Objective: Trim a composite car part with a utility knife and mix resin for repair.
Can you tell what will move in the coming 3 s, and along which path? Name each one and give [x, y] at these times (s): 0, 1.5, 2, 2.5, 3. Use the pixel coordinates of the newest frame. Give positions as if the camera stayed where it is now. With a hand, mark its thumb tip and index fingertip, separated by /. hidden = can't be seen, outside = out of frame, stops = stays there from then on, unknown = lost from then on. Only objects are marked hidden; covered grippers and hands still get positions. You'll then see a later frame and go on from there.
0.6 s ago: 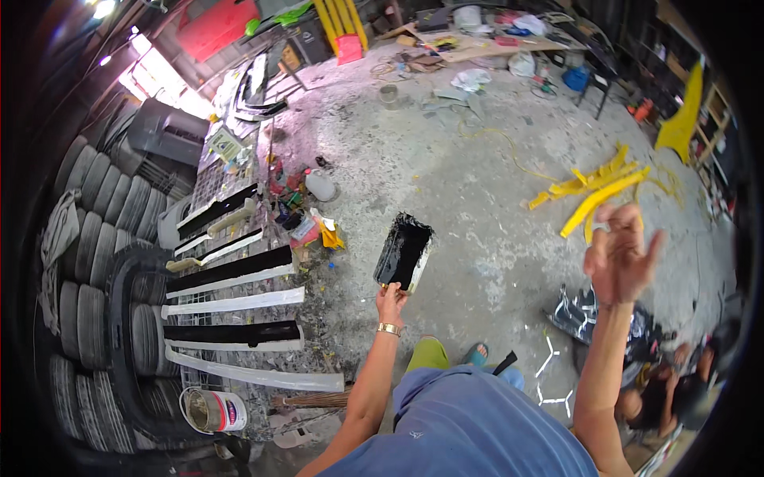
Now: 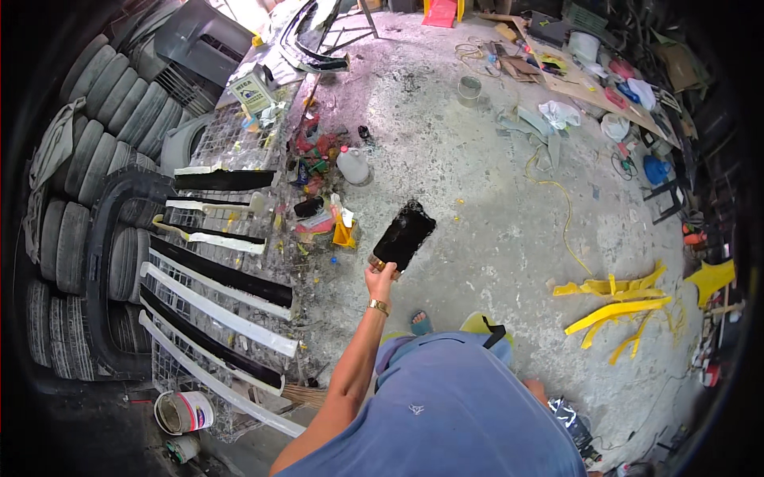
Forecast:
cut plastic container coated in black resin: [403, 237] [382, 189] [381, 192] [378, 172] [381, 167]
translucent plastic jug with red cap: [353, 166] [353, 166] [357, 150] [383, 123] [387, 119]
left hand: [394, 260]/[388, 260] [394, 193]/[391, 199] [394, 195]/[390, 204] [391, 175]/[384, 188] [393, 168]/[387, 184]
right hand: [527, 370]/[524, 374] [372, 150]/[371, 146] [359, 145]/[361, 143] [378, 144]/[377, 141] [384, 142]/[382, 144]

